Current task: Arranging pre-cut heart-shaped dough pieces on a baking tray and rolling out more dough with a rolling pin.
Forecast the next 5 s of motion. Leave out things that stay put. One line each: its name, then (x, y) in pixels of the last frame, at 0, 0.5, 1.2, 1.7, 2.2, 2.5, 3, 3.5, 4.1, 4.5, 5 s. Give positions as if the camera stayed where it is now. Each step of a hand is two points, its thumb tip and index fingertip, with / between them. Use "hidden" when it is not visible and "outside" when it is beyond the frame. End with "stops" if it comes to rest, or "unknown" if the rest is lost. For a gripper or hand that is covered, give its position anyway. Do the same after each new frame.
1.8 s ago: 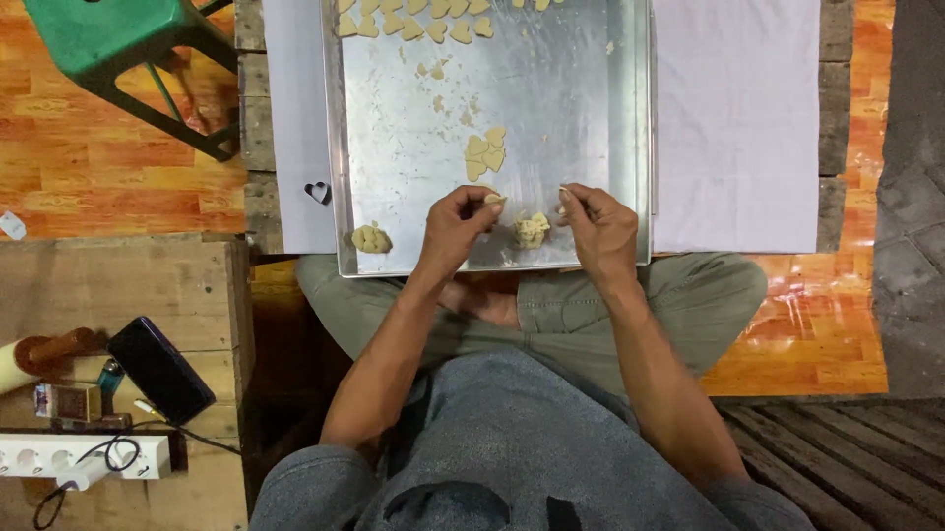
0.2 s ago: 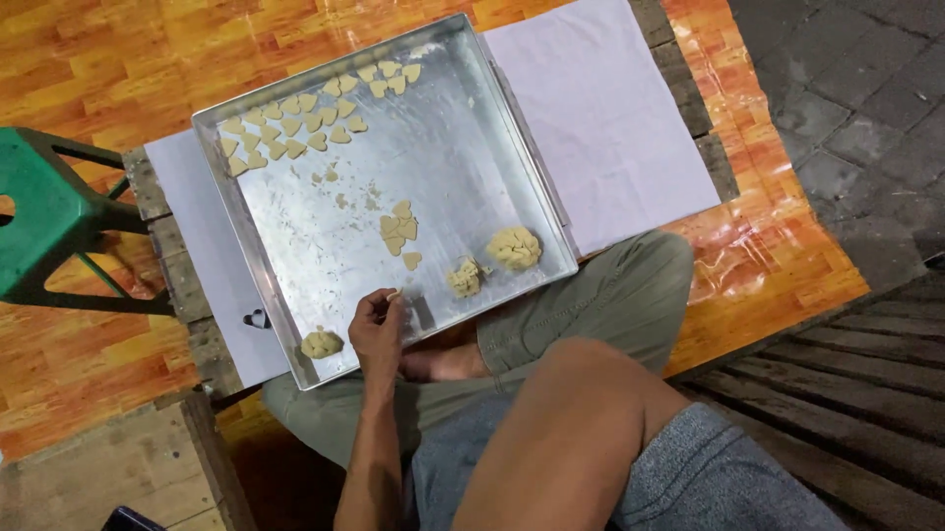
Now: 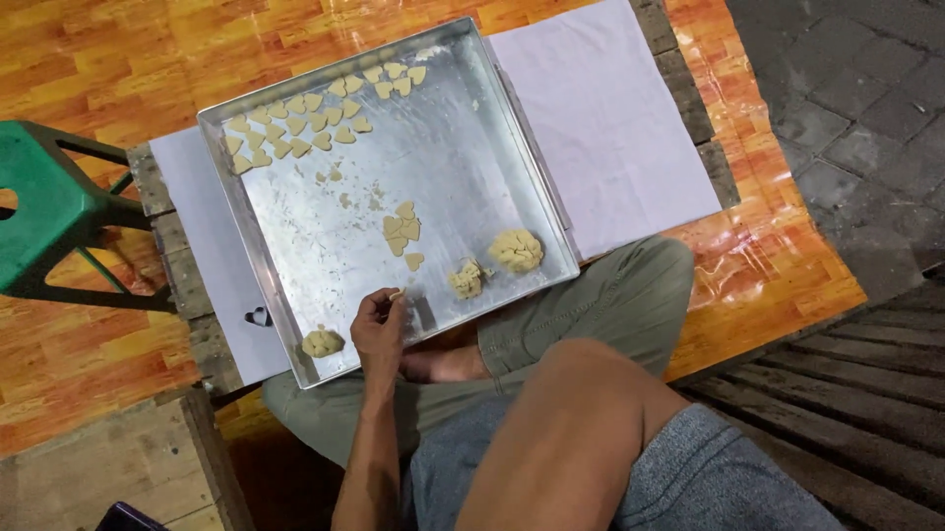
heart-shaped dough piece: (396, 295) (398, 290) (387, 294) (387, 143) (388, 113) (389, 97) (382, 108) stops
heart-shaped dough piece: (391, 227) (391, 227) (391, 227) (391, 227) (391, 227) (391, 227) (391, 227) hidden hidden hidden (386, 184)
left hand: (398, 300)/(396, 291) (399, 300)/(398, 291) (395, 302)/(391, 291) (396, 143)/(394, 140) (383, 84)/(386, 80) (385, 110)/(391, 96) (383, 139)/(386, 117) (430, 226)/(417, 206) (424, 221)/(419, 212) (416, 210)/(412, 209) (383, 182)/(388, 186)

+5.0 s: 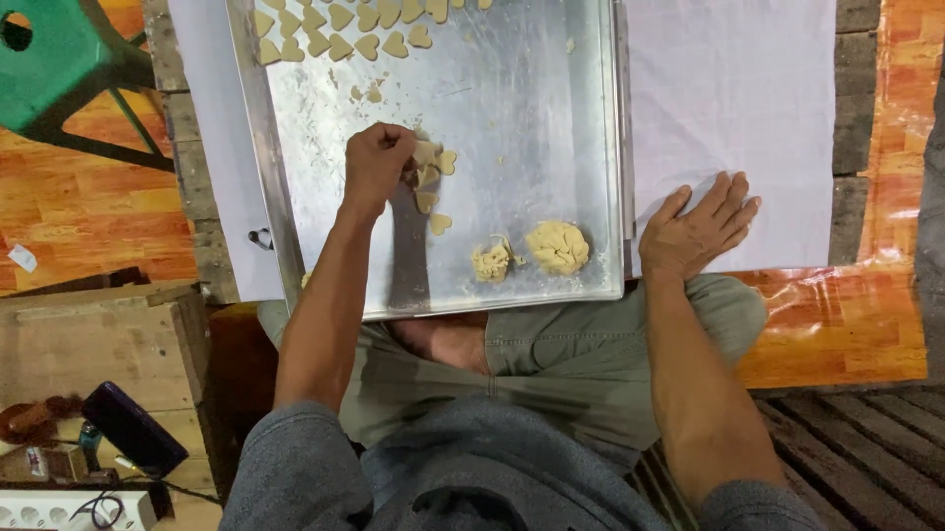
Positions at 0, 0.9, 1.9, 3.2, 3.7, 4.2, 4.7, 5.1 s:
heart-shaped dough piece: (413, 140) (375, 175) (448, 41) stops
heart-shaped dough piece: (446, 161) (446, 161) (446, 161) (454, 157) (450, 157) (464, 104) (477, 19) (471, 14)
left hand: (410, 141)/(415, 145) (370, 178)/(375, 172) (449, 65)/(446, 46) (453, 172)/(449, 156) (448, 167)/(446, 152) (452, 108)/(455, 102) (465, 15)/(464, 11) (425, 95)/(427, 72)

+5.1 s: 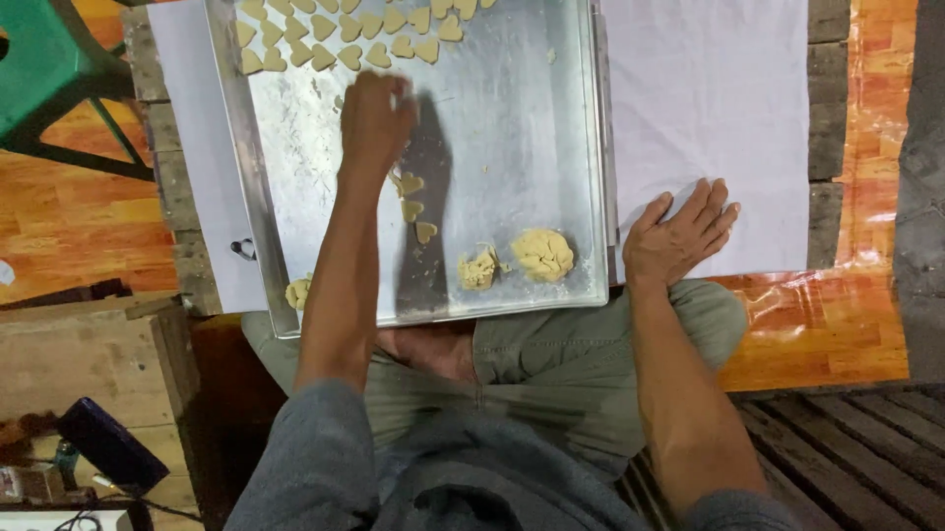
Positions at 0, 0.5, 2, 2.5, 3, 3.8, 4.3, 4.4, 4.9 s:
heart-shaped dough piece: (411, 183) (405, 185) (481, 63) (481, 37) (482, 28) stops
heart-shaped dough piece: (412, 209) (412, 209) (412, 209) (412, 209) (412, 209) (416, 210) (410, 135) (441, 96) (477, 35)
left hand: (404, 108)/(406, 86) (410, 195)/(406, 176) (470, 58)/(477, 56) (473, 63)/(476, 37) (414, 161)/(418, 134) (413, 217)/(408, 210) (416, 140)/(412, 135) (441, 97)/(435, 88) (478, 58)/(480, 30)

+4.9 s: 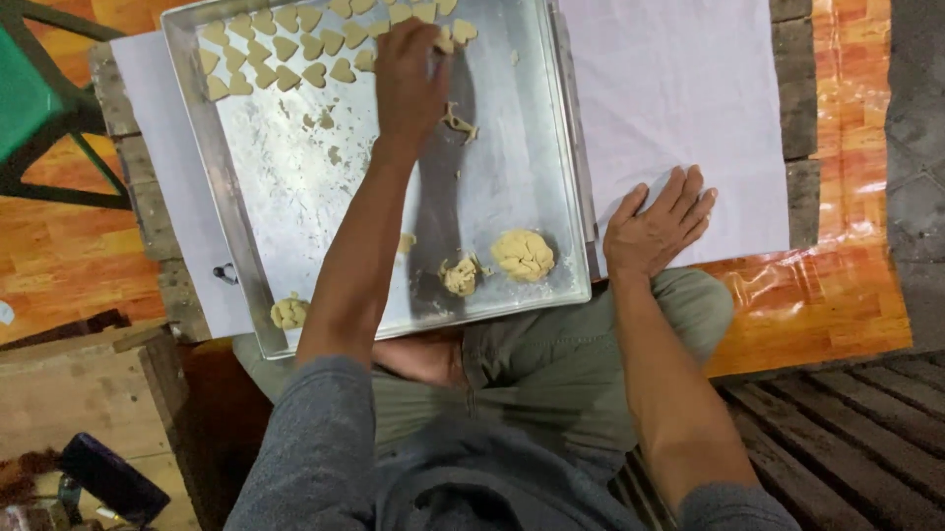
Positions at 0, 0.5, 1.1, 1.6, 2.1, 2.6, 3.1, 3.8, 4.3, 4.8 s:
heart-shaped dough piece: (443, 43) (469, 42) stops
heart-shaped dough piece: (406, 243) (404, 241) (408, 240) (395, 161) outside (466, 29) stops
lump of dough scraps: (461, 274) (461, 274) (461, 274) (461, 274) (461, 274) (461, 274) (476, 286) (392, 314) (330, 334) hidden
left hand: (443, 67)/(442, 39) (406, 257)/(404, 226) (406, 247)/(396, 242) (402, 172)/(398, 173) (471, 33)/(472, 5) (483, 178)/(486, 176) (480, 305)/(482, 296) (315, 348)/(308, 329) (310, 323)/(309, 318) (395, 385)/(419, 371)
right hand: (642, 190)/(678, 172) (646, 182)/(681, 166) (647, 182)/(681, 167) (647, 183)/(681, 168) (649, 190)/(687, 171) (652, 193)/(688, 178) (655, 198)/(686, 183) outside outside (412, 338)/(414, 331)

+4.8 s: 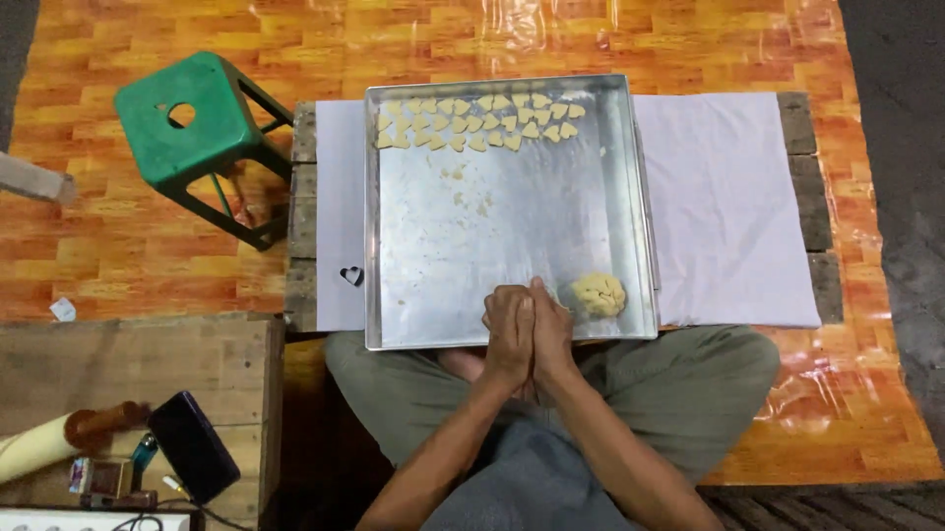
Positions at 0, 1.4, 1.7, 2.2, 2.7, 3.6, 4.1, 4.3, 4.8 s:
left hand: (524, 294)/(537, 296) (516, 279)/(530, 301) (511, 280)/(526, 290) (515, 272)/(527, 275) (520, 272)/(511, 261) (512, 288)/(529, 303) (538, 306)/(530, 281) (500, 278)/(512, 280) (549, 283)/(546, 293)
right hand: (533, 273)/(522, 285) (548, 277)/(523, 269) (527, 276)/(518, 254) (540, 268)/(523, 282) (543, 272)/(540, 277) (522, 291)/(522, 290) (536, 284)/(518, 298) (523, 292)/(513, 307) (552, 266)/(530, 283)

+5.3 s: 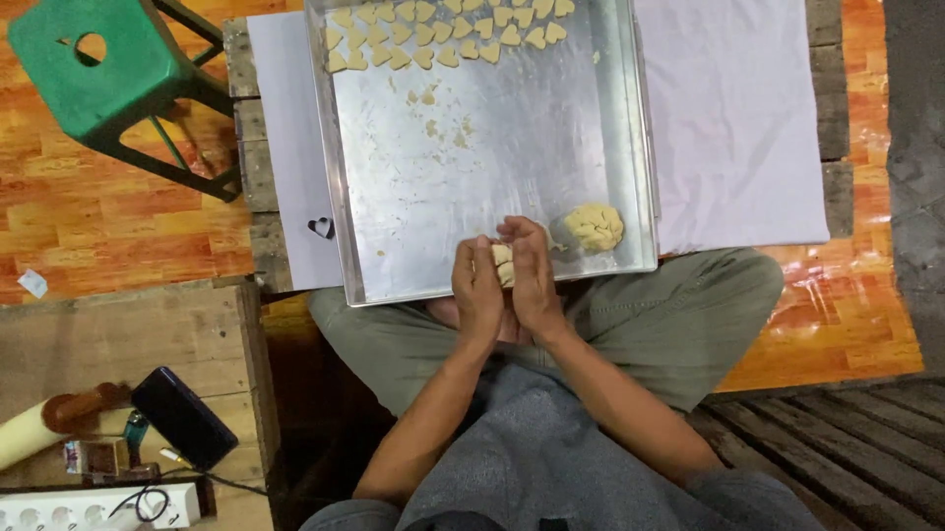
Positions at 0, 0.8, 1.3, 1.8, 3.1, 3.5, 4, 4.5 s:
lump of dough scraps: (503, 264) (518, 262) (507, 257) (504, 261) (547, 257) (547, 257) (534, 266) (481, 274)
left hand: (482, 237)/(504, 248) (501, 230)/(525, 244) (491, 231)/(491, 233) (503, 240)/(484, 222) (182, 396)/(138, 406) (183, 399)/(128, 405) (292, 315)/(277, 302) (483, 258)/(476, 252)
right hand: (516, 239)/(506, 222) (522, 230)/(515, 240) (515, 239)/(508, 214) (507, 234)/(492, 221) (567, 226)/(540, 230) (566, 227)/(540, 231) (552, 224)/(532, 238) (498, 241)/(469, 234)

